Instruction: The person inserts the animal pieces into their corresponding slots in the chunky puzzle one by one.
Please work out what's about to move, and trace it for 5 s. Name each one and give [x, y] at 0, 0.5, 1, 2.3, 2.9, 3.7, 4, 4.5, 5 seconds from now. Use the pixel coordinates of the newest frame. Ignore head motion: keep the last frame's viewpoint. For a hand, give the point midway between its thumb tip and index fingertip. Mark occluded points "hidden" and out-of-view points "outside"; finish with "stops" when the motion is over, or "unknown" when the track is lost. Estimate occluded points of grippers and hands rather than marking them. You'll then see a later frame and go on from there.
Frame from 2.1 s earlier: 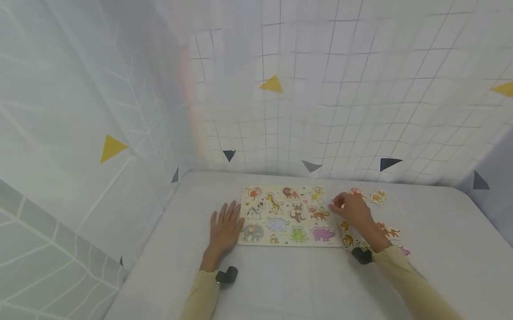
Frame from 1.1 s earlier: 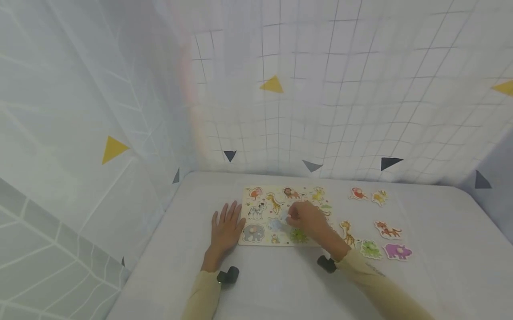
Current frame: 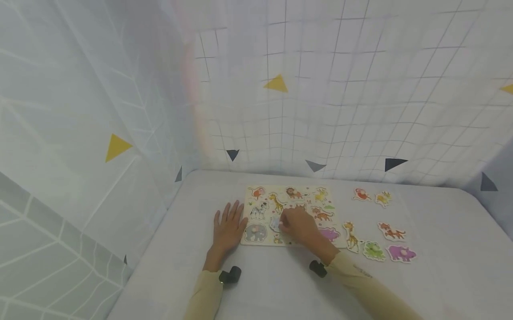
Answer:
yellow giraffe puzzle piece: [352, 237] [352, 237] [352, 237] [352, 237] [352, 237] [351, 239] [351, 238] [349, 225] [337, 214]
right hand: [287, 225] [285, 225] [289, 223] [344, 227] [355, 231] [358, 236] [358, 235] [357, 225] [344, 213]

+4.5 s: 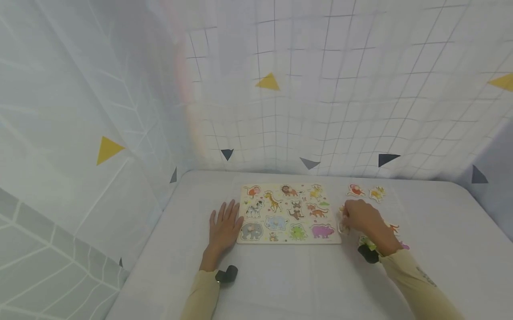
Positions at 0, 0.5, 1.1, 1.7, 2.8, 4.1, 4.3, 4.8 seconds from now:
yellow giraffe puzzle piece: [343, 220] [331, 210] [321, 205] [302, 200] [279, 200] [271, 199] stops
right hand: [351, 221] [338, 209] [328, 202] [307, 198] [285, 197] [277, 198] stops

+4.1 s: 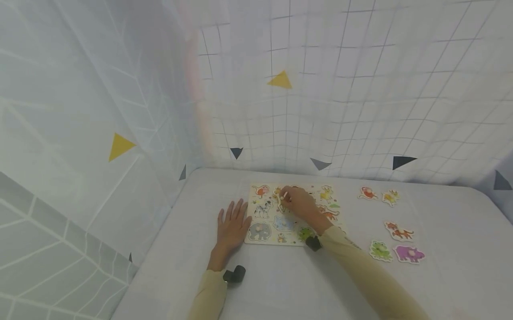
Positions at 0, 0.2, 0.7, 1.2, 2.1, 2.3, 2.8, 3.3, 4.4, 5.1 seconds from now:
right hand: [287, 199] [287, 200] [287, 201] [296, 198] [342, 190] [353, 188] [370, 188] [375, 192] stops

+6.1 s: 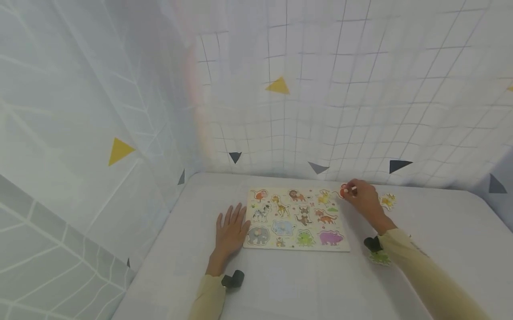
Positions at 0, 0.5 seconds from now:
orange monkey puzzle piece: [345, 191] [324, 192]
right hand: [351, 192] [334, 194]

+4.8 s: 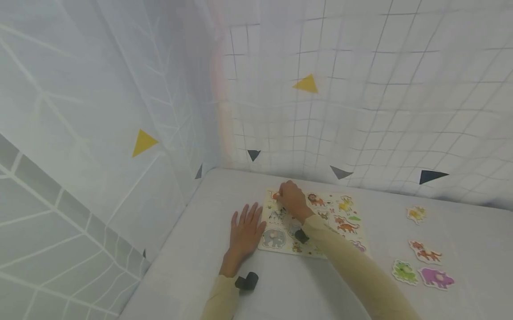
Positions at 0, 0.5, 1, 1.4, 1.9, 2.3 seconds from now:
right hand: [285, 196] [285, 196] [287, 197] [287, 198] [300, 196] [320, 195]

